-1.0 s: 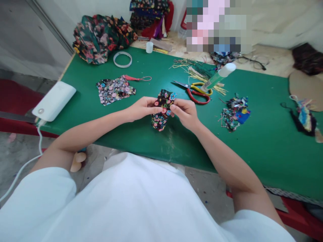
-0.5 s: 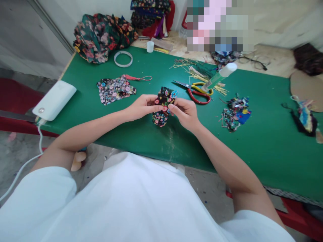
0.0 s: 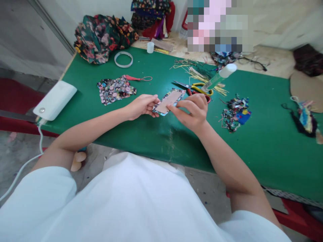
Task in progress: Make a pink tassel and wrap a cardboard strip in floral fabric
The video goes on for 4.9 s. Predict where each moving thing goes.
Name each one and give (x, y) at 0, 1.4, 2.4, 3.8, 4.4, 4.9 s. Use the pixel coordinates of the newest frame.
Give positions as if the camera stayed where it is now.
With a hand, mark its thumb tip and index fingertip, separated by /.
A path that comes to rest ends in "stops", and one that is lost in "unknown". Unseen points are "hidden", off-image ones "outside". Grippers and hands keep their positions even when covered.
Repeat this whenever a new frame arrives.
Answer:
cardboard strip with floral fabric: (168, 102) (160, 100) stops
left hand: (161, 98)/(159, 103) (163, 102)/(160, 97) (162, 109)/(163, 103) (159, 101)/(160, 100) (158, 98)/(157, 98) (155, 89)/(151, 95)
right hand: (169, 108)/(168, 107) (162, 111)/(167, 116) (166, 104)/(164, 106) unknown

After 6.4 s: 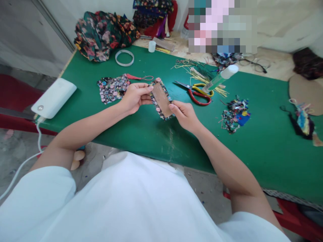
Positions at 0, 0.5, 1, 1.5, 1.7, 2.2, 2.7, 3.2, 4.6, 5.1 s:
cardboard strip with floral fabric: (162, 99) (163, 96) (164, 104) (165, 107) (163, 110) (163, 106) stops
green and white glue stick: (221, 79) (221, 79) (221, 79) (221, 79) (221, 79) (221, 79) (210, 85) (198, 93) (186, 98) (184, 95)
left hand: (156, 88)/(150, 91) (167, 97)/(161, 102) (161, 111)/(157, 115) (156, 105)/(153, 108) (156, 106)/(154, 107) (156, 103)/(157, 100) (156, 108)/(163, 109) (159, 115)/(166, 110) (159, 119)/(166, 111) (159, 118)/(167, 111)
right hand: (169, 104)/(178, 113) (169, 104)/(177, 113) (165, 105)/(173, 115) (171, 100)/(177, 100) (171, 101)/(176, 97) (200, 88)/(222, 84) unknown

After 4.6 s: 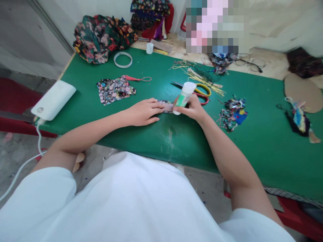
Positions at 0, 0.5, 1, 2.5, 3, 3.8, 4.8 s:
cardboard strip with floral fabric: (163, 108) (162, 107) (162, 107) (161, 106) (164, 105) (165, 104) (165, 117)
green and white glue stick: (184, 98) (182, 95) (182, 101) (195, 87) stops
left hand: (158, 119)/(164, 112) (158, 118)/(165, 112) (157, 118)/(164, 111) (155, 109)/(151, 102) (153, 103)/(156, 101) (164, 120)/(165, 107) (162, 95)/(156, 106)
right hand: (173, 105)/(176, 105) (169, 102)/(174, 102) (171, 111)/(174, 108) (192, 86)/(187, 79) (186, 90)/(188, 77) (163, 107)/(165, 112) (163, 117)/(163, 121)

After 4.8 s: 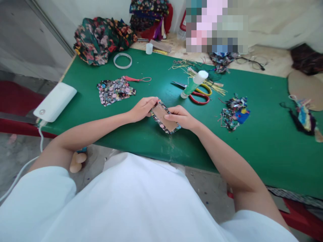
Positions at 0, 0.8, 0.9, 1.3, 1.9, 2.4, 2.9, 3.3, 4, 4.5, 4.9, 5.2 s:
left hand: (162, 95)/(156, 107) (162, 98)/(155, 108) (164, 98)/(158, 109) (162, 102)/(149, 109) (162, 101)/(150, 105) (161, 105)/(151, 108) (163, 103)/(155, 109) (159, 106)/(152, 112) (164, 107)/(150, 112) (163, 105)/(152, 111) (163, 99)/(152, 107) (165, 109)/(152, 113)
right hand: (163, 117)/(163, 121) (164, 116)/(161, 119) (164, 115)/(161, 117) (165, 112)/(162, 115) (165, 110)/(165, 113) (165, 111)/(164, 114) (163, 116)/(162, 119) (161, 118)/(163, 122) (161, 119)/(165, 123) (165, 112)/(163, 116) (164, 112)/(164, 115) (164, 106)/(168, 112)

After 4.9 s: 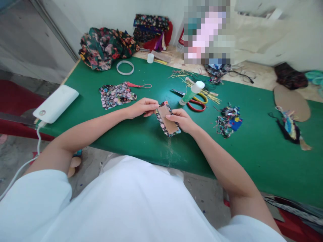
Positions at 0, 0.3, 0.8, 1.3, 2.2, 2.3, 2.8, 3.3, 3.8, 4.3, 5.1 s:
cardboard strip with floral fabric: (168, 120) (165, 127) (164, 127) (165, 126) (164, 121) (162, 119) (158, 121) stops
green and white glue stick: (191, 93) (191, 93) (191, 93) (191, 93) (191, 93) (191, 93) (192, 93) (174, 98) (172, 106) (171, 108) (174, 105)
left hand: (164, 105)/(152, 112) (165, 114)/(153, 118) (165, 115)/(152, 119) (163, 114)/(153, 117) (163, 109)/(161, 111) (162, 107)/(160, 109) (158, 107)/(158, 111) (154, 102)/(157, 96) (161, 108)/(161, 102) (160, 111)/(160, 105) (162, 111)/(160, 107)
right hand: (164, 117)/(164, 121) (164, 111)/(167, 118) (165, 112)/(170, 118) (166, 108)/(170, 116) (182, 102)/(193, 103) (183, 100)/(199, 100) (182, 98)/(187, 96) (176, 102)/(175, 96) (181, 102)/(176, 102) (187, 99)/(174, 105) (169, 111)/(170, 102)

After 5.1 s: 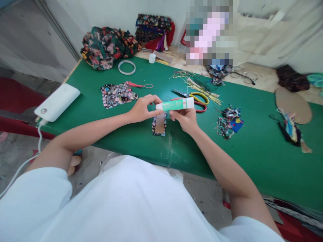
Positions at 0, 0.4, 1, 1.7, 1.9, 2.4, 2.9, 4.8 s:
green and white glue stick: (175, 105) (181, 103) (174, 101) (172, 104) (171, 106) (168, 116) (170, 126) (168, 130)
left hand: (163, 111)/(161, 107) (160, 116)/(161, 107) (160, 122)/(159, 112) (159, 132)/(160, 112) stops
right hand: (170, 111)/(171, 102) (170, 107)/(170, 106) (164, 108)/(170, 107) (164, 111)/(169, 110) (163, 114)/(168, 111) (162, 125)/(167, 121) (164, 136)/(166, 129) (163, 140)/(164, 132)

